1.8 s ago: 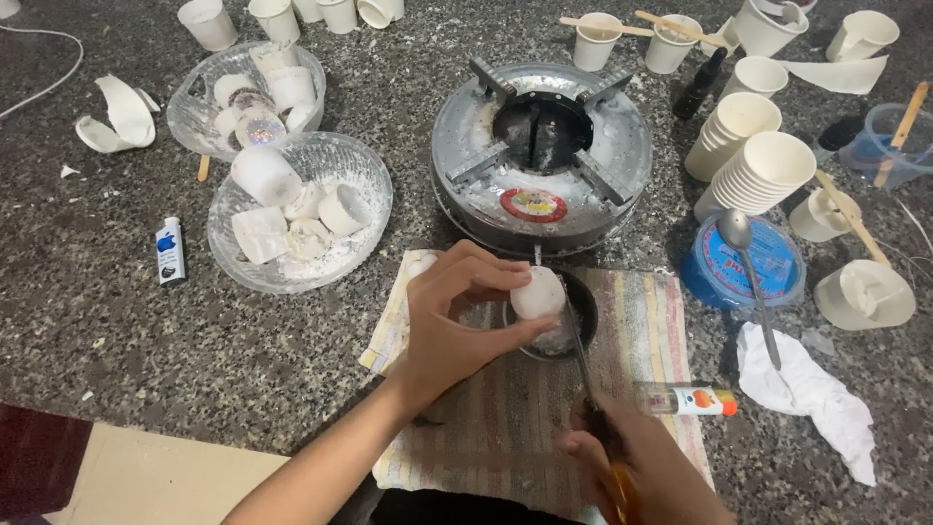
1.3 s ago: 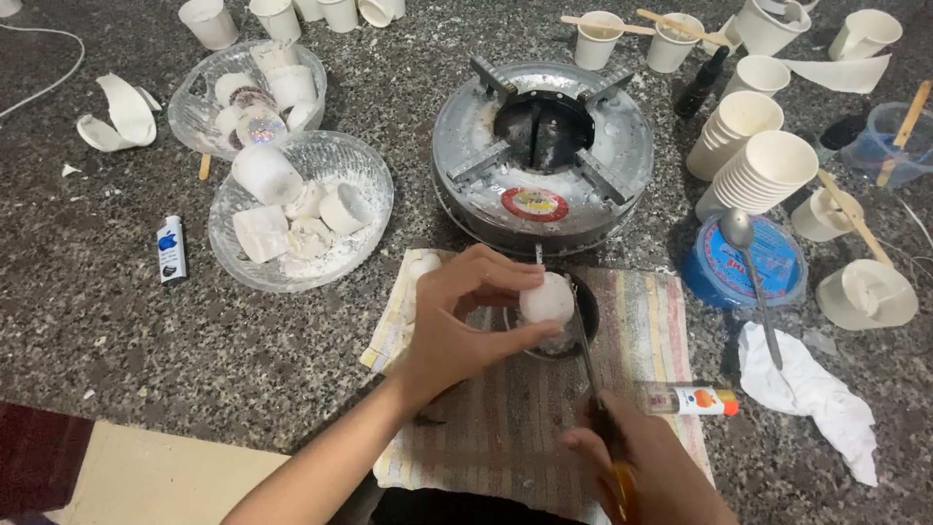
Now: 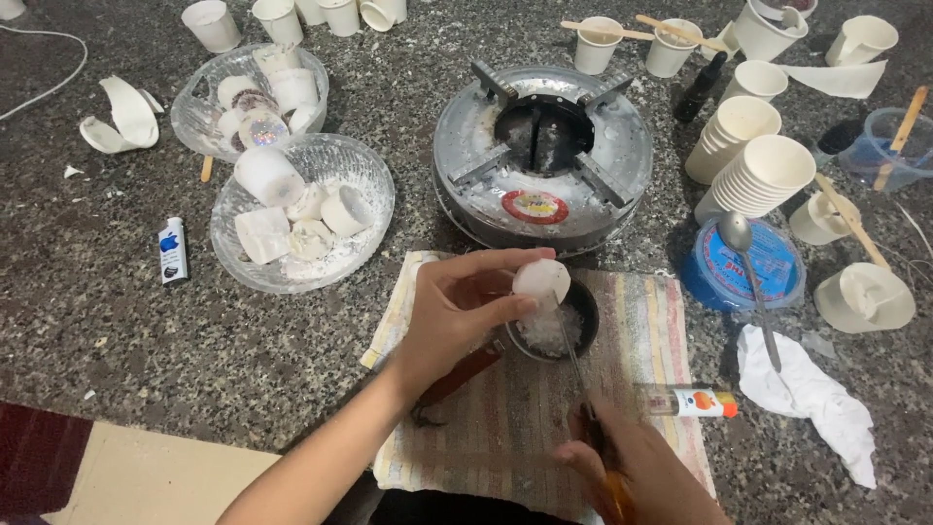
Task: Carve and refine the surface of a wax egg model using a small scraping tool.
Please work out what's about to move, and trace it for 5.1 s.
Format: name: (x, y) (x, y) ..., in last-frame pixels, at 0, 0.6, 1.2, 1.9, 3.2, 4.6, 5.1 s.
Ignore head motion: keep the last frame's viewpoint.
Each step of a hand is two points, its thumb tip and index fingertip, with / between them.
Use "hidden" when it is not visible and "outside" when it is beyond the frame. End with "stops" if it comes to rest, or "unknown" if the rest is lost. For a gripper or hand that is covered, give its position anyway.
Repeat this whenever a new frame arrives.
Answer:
white wax egg model: (541, 284) (546, 291) (547, 292) (551, 292) (543, 283) (541, 297) (545, 304)
scissors with orange and black handles: (585, 400) (596, 391) (597, 393) (602, 390) (608, 395) (586, 411) (598, 411)
left hand: (537, 306)/(545, 260) (546, 318)/(545, 268) (546, 311)/(548, 265) (545, 307)/(555, 264) (536, 299)/(542, 262) (535, 320)/(536, 277) (539, 320)/(546, 282)
right hand: (557, 446)/(584, 450) (552, 434)/(607, 373) (557, 438)/(587, 422) (558, 434)/(586, 416) (585, 423)/(583, 438) (558, 438)/(563, 452) (576, 447)/(585, 463)

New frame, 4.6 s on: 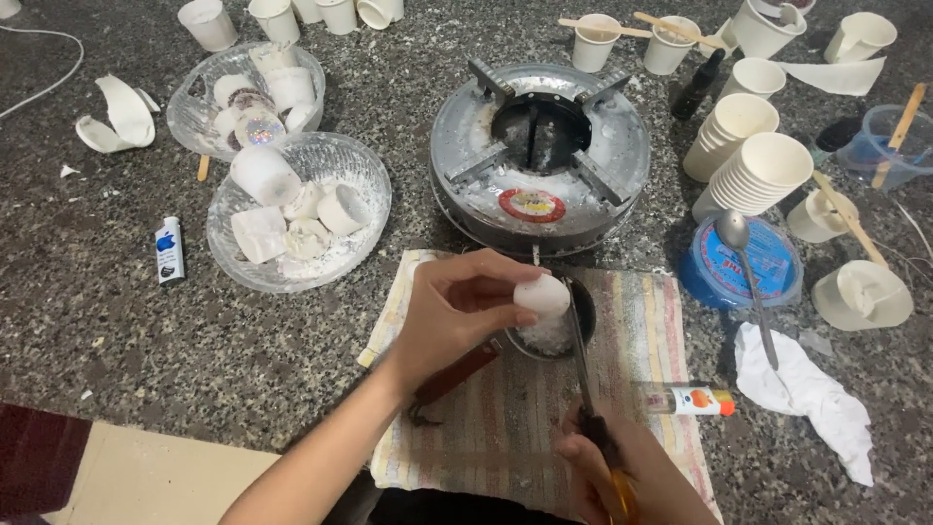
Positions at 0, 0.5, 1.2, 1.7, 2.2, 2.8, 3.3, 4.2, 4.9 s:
left hand: (536, 320)/(537, 278) (541, 321)/(547, 282) (543, 318)/(549, 260) (537, 315)/(537, 285) (536, 318)/(538, 288) (534, 317)/(539, 293) (541, 311)/(546, 276) (543, 314)/(542, 262) (543, 316)/(548, 285)
right hand: (559, 439)/(564, 452) (577, 448)/(586, 464) (581, 420)/(572, 459) (555, 447)/(589, 445) (558, 461)/(581, 449) (561, 445)/(585, 456) (584, 435)/(577, 466) (592, 458)/(580, 465) (575, 457)/(587, 466)

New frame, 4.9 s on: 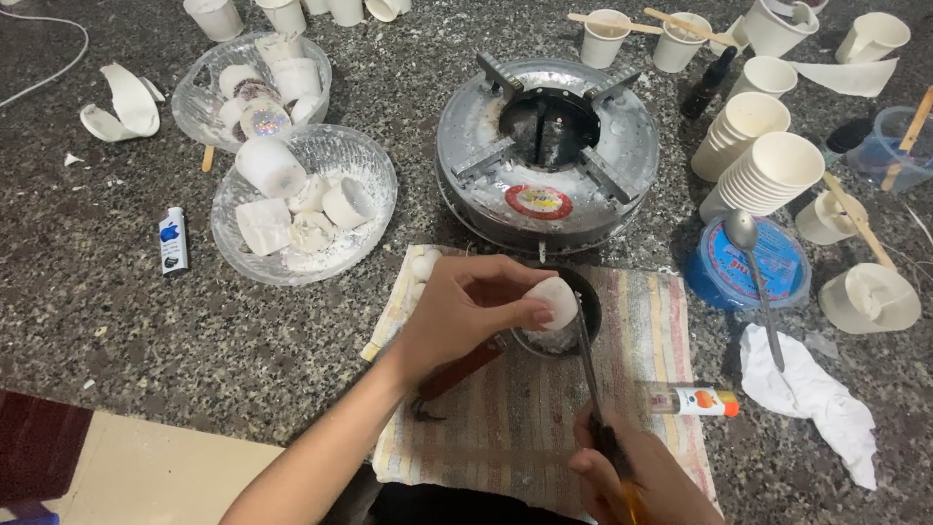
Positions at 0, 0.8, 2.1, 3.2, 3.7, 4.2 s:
white wax egg model: (551, 303) (551, 310) (552, 309) (542, 284) (550, 301) (548, 303)
scissors with orange and black handles: (598, 417) (601, 415) (600, 419) (590, 402) stops
left hand: (549, 314)/(554, 283) (551, 315)/(553, 304) (551, 318)/(560, 283) (545, 296)/(540, 264) (558, 314)/(558, 260) (552, 310)/(543, 295)
right hand: (578, 455)/(590, 465) (571, 442)/(589, 459) (589, 450)/(584, 469) (575, 443)/(564, 449) (567, 451)/(559, 436) (560, 443)/(577, 438)

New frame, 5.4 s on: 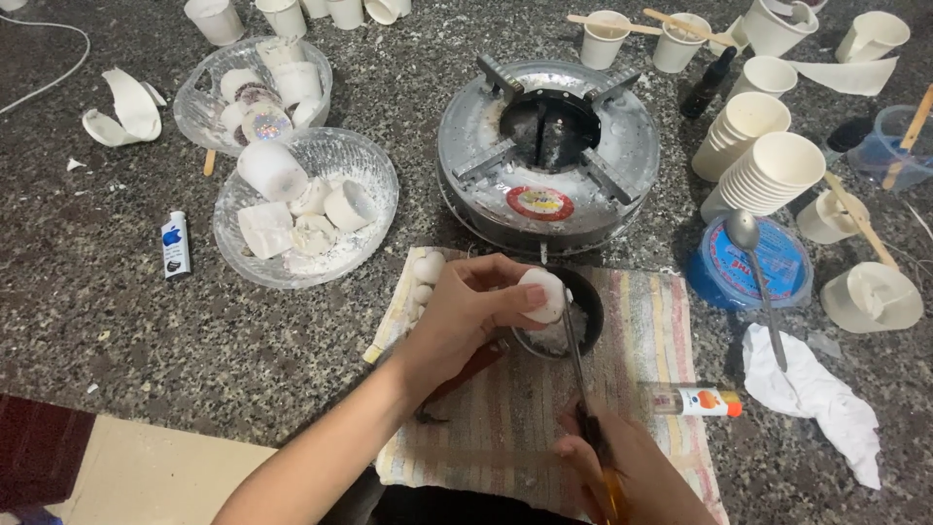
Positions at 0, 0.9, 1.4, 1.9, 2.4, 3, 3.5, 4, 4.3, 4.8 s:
scissors with orange and black handles: (583, 404) (593, 402) (590, 408) (597, 414) (598, 406) (606, 405) (584, 405) (588, 408) (591, 408) (596, 403)
left hand: (542, 293)/(543, 287) (549, 309)/(546, 295) (548, 306)/(550, 293) (552, 311)/(552, 297) (552, 314)/(552, 297) (552, 304)/(548, 264) (552, 310)/(554, 284) (555, 315)/(557, 285) (561, 319)/(559, 292) (561, 317)/(559, 293)
right hand: (555, 433)/(571, 450) (566, 443)/(584, 456) (576, 453)/(592, 455) (586, 473)/(580, 450) (565, 443)/(595, 457) (597, 442)/(584, 461) (561, 434)/(561, 467) (554, 433)/(560, 452) (546, 452)/(580, 432) (551, 430)/(590, 440)

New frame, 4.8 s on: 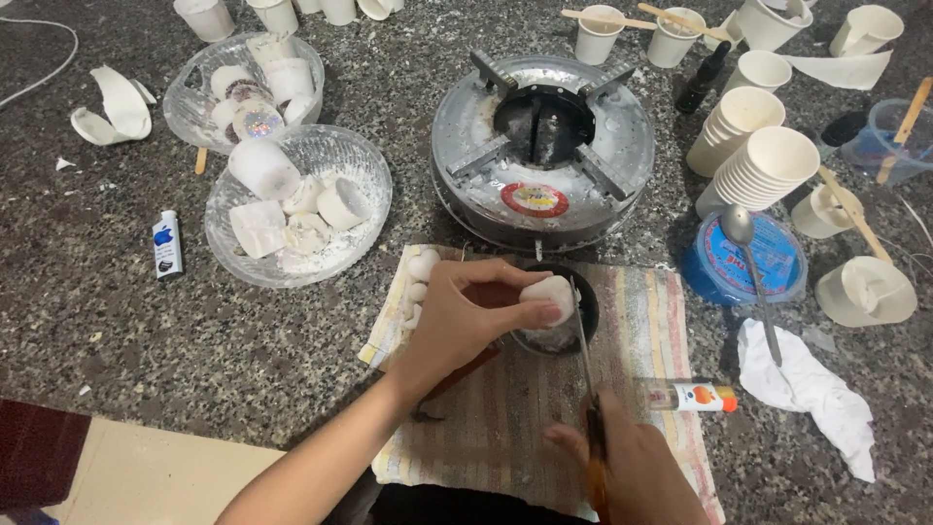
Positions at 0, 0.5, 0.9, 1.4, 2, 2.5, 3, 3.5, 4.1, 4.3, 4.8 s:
white wax egg model: (547, 300) (544, 300) (541, 302) (539, 311) (527, 308) (536, 291) (527, 294) (536, 293) (542, 303) (535, 303) (540, 310)
scissors with orange and black handles: (592, 398) (588, 397) (586, 399) (595, 404) (601, 409) (602, 396) (582, 393) (573, 399) (587, 404) (584, 406) (591, 400)
left hand: (556, 313)/(554, 289) (557, 309)/(552, 289) (550, 310)/(550, 290) (551, 318)/(552, 296) (535, 323)/(542, 293) (542, 310)/(545, 269) (531, 299)/(525, 276) (538, 296)/(534, 270) (541, 301)/(542, 276) (532, 300)/(540, 274) (540, 306)/(551, 285)
right hand: (548, 426)/(586, 435) (543, 423)/(597, 383) (541, 426)/(586, 397) (552, 445)/(599, 379) (582, 453)/(592, 368) (592, 428)/(575, 436) (567, 413)/(555, 431) (550, 428)/(561, 431) (566, 454)/(579, 432) (567, 446)/(578, 440) (568, 448)/(573, 415)

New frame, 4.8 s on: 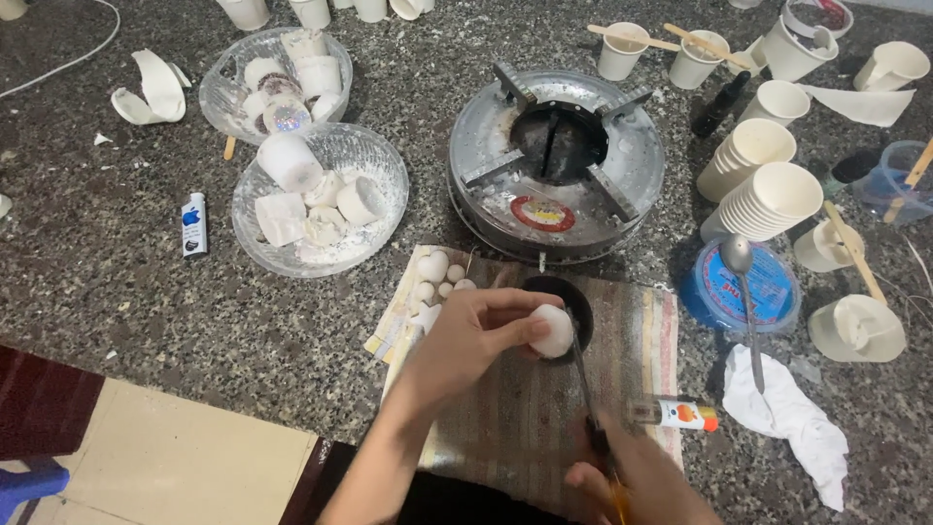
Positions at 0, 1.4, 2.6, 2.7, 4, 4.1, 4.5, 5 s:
white wax egg model: (551, 331) (549, 322) (545, 310) (544, 310) (553, 310) (552, 313) (568, 318) (553, 304)
left hand: (552, 328)/(564, 306) (550, 318)/(564, 302) (556, 327)/(556, 288) (553, 328)/(552, 286) (565, 321)/(576, 278) (567, 326)/(563, 276) (568, 331)/(579, 307) (561, 319)/(567, 270)
right hand: (565, 464)/(573, 430) (565, 431)/(591, 464) (593, 463)/(583, 457) (587, 471)/(581, 457) (587, 444)/(574, 458) (588, 441)/(577, 455) (588, 433)/(577, 449) (578, 450)/(579, 457)

